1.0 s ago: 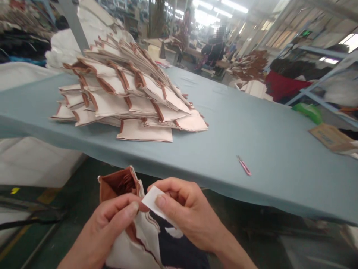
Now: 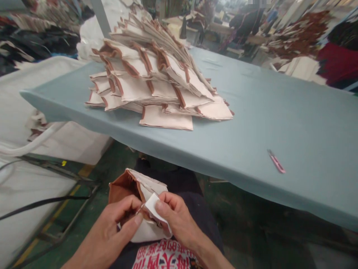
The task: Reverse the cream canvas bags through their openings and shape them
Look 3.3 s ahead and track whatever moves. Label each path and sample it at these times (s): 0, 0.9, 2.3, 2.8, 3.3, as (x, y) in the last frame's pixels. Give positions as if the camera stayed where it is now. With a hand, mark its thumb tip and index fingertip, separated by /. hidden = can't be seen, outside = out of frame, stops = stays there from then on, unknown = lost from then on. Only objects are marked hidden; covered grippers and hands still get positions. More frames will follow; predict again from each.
cream canvas bag with brown lining: (140, 205) (141, 198) (152, 195) (151, 196) (152, 207)
curled white fabric strip: (155, 207) (167, 205) (175, 222) (176, 229) (180, 237)
left hand: (146, 210)/(143, 226) (160, 199)/(166, 204) (161, 202)/(163, 208) (162, 196)/(166, 206) (168, 202)/(173, 215)
right hand: (157, 203)/(158, 214) (162, 205)/(173, 218) (162, 196)/(175, 212) (167, 197)/(168, 212) (189, 182)/(187, 183)

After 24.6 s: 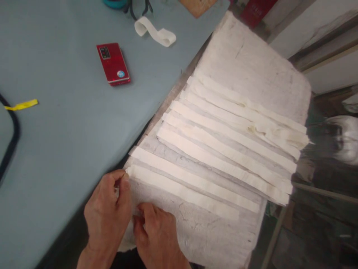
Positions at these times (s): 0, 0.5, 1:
right hand: (141, 218)/(135, 216) (143, 210)/(138, 213) (143, 211)/(137, 212)

